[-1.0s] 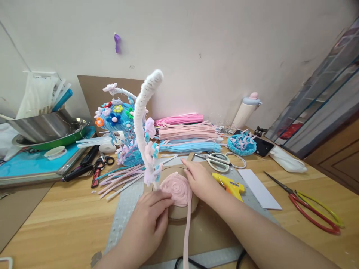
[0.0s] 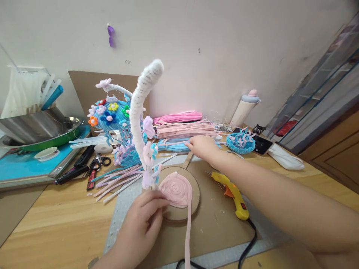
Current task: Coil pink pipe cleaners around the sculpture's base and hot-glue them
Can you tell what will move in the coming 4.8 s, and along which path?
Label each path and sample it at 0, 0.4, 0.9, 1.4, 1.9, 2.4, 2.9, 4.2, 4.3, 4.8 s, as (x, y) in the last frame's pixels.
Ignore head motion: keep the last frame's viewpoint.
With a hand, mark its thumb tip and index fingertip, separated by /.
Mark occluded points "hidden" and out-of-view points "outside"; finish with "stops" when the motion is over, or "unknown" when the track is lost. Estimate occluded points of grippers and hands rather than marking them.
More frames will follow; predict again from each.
white pipe-cleaner flower sculpture with round cardboard base: (149, 164) (150, 164) (149, 164) (149, 166) (149, 174) stops
left hand: (158, 208)/(171, 205) (148, 194)/(152, 188) (153, 199)/(158, 186) (149, 206)/(158, 180) (148, 226)/(149, 195) outside/(190, 239) outside/(231, 224) (231, 245)/(229, 221) (228, 244)/(227, 221) (223, 247)/(225, 238)

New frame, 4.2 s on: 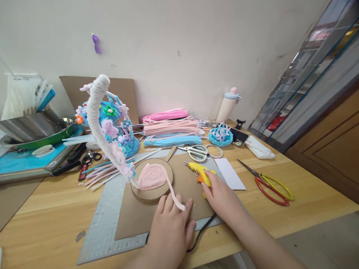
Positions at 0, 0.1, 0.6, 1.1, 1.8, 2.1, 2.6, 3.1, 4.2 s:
pink pipe cleaner: (172, 193) (172, 193) (172, 193) (172, 193) (172, 193) (172, 193) (169, 164) (156, 154) (151, 157)
yellow hot glue gun: (203, 173) (202, 173) (201, 173) (200, 174) (199, 180) (201, 178) (220, 168) (194, 183) (188, 183)
left hand: (193, 218)/(195, 200) (190, 217)/(193, 201) (183, 218)/(188, 213) (182, 219)/(184, 203) (149, 197)/(148, 205) (150, 208)/(151, 216) (168, 178)/(171, 184) (164, 169)/(167, 172) (163, 171)/(167, 172)
right hand: (205, 182)/(203, 172) (205, 182)/(204, 172) (204, 182)/(203, 173) (205, 182)/(205, 174) (207, 178)/(216, 193) (198, 186)/(210, 193) (213, 176)/(213, 177) (191, 195)/(188, 193) (185, 191)/(185, 196)

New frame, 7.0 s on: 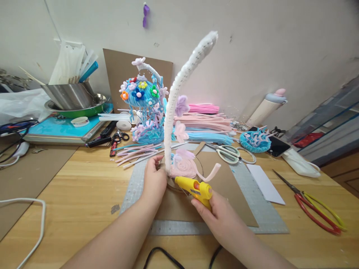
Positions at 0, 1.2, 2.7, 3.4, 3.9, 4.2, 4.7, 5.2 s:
pink pipe cleaner: (209, 178) (209, 178) (197, 189) (186, 182) (183, 178) (181, 178) stops
yellow hot glue gun: (199, 190) (261, 183) (246, 173) stops
right hand: (194, 199)/(190, 193) (255, 187)/(250, 194) (211, 182)/(196, 179) (212, 184)/(195, 180) (201, 180)/(195, 181) (193, 176)/(191, 174) (188, 177)/(190, 175) (189, 178)/(190, 175)

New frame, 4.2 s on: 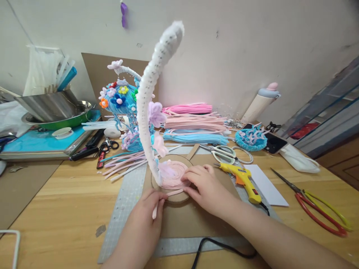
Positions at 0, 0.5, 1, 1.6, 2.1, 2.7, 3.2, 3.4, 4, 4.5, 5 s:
pink pipe cleaner: (169, 194) (169, 191) (168, 190) (169, 189) (149, 184) (145, 182) stops
left hand: (163, 199)/(170, 201) (162, 198)/(169, 198) (159, 194)/(163, 193) (160, 187)/(158, 189) (172, 192)/(181, 187) (172, 192)/(181, 190) (172, 193)/(181, 190) (172, 195)/(181, 191) (170, 201)/(184, 190) stops
right hand: (186, 186)/(183, 184) (181, 188)/(183, 185) (182, 188)/(183, 185) (184, 188)/(183, 186) (184, 187)/(184, 185) (202, 183)/(189, 183) (202, 192)/(188, 192) (202, 193)/(186, 192) (202, 193)/(184, 193) (208, 187)/(193, 184) (208, 191)/(196, 190)

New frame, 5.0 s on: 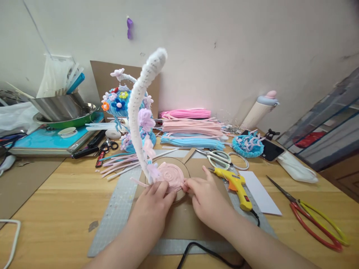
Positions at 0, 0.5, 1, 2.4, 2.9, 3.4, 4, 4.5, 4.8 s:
white pipe-cleaner flower sculpture with round cardboard base: (145, 159) (140, 153) (144, 155) (163, 165) (183, 164) (205, 159) (208, 166) (194, 151) (195, 149)
pink pipe cleaner: (140, 183) (138, 181) (139, 181) (163, 201) (163, 201) (163, 201) (201, 197) (195, 172) (196, 174)
left hand: (162, 202)/(177, 194) (157, 200)/(177, 193) (157, 200)/(175, 192) (137, 180)/(140, 174) unknown
right hand: (198, 194)/(186, 192) (200, 186)/(188, 182) (195, 193)/(184, 195) (187, 185)/(185, 174) (185, 182)/(179, 173) (183, 174)/(181, 170) (195, 184)/(189, 184) (187, 175)/(181, 172) (188, 174)/(181, 172)

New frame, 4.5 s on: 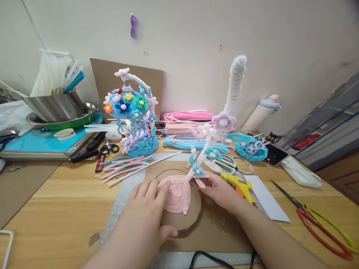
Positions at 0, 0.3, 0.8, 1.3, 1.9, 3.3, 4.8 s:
white pipe-cleaner flower sculpture with round cardboard base: (202, 155) (202, 154) (193, 155) (189, 156) (190, 156) (194, 154) (190, 153)
pink pipe cleaner: (203, 178) (203, 180) (199, 184) (198, 185) (200, 183) (201, 177) (201, 177)
yellow hot glue gun: (241, 186) (241, 186) (241, 186) (241, 186) (241, 186) (270, 190) (215, 162)
left hand: (171, 230)/(173, 186) (198, 230)/(190, 181) (195, 217)/(188, 181) (194, 200)/(187, 183) (190, 196)/(185, 184) (182, 185)/(187, 182) (185, 185)/(188, 182)
right hand: (194, 181)/(187, 177) (194, 180)/(187, 178) (196, 184)/(188, 182) (196, 185)/(189, 187) (198, 183)/(193, 184) (274, 201)/(259, 195) (206, 171)/(205, 167)

